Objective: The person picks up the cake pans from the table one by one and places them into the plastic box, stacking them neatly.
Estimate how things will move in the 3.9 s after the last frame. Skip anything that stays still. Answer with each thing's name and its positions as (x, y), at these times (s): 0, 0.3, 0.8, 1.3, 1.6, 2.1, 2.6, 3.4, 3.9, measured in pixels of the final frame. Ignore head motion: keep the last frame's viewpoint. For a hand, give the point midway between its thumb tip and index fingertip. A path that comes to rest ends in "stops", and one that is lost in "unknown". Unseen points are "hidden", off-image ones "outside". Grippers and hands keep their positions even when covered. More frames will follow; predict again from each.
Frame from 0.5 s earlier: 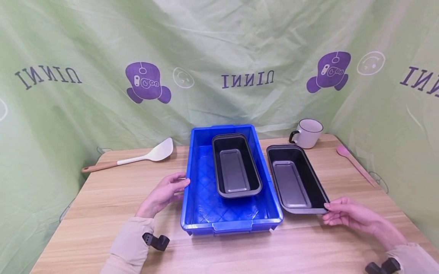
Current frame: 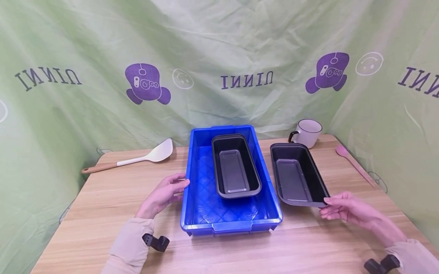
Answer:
black rectangular cake pan: (298, 174) (303, 167) (301, 156) (286, 148) (276, 142) (262, 141) (246, 145) (236, 160) hidden
right hand: (328, 207) (332, 204) (330, 194) (313, 187) (303, 179) (286, 177) (268, 177) (257, 182) unknown

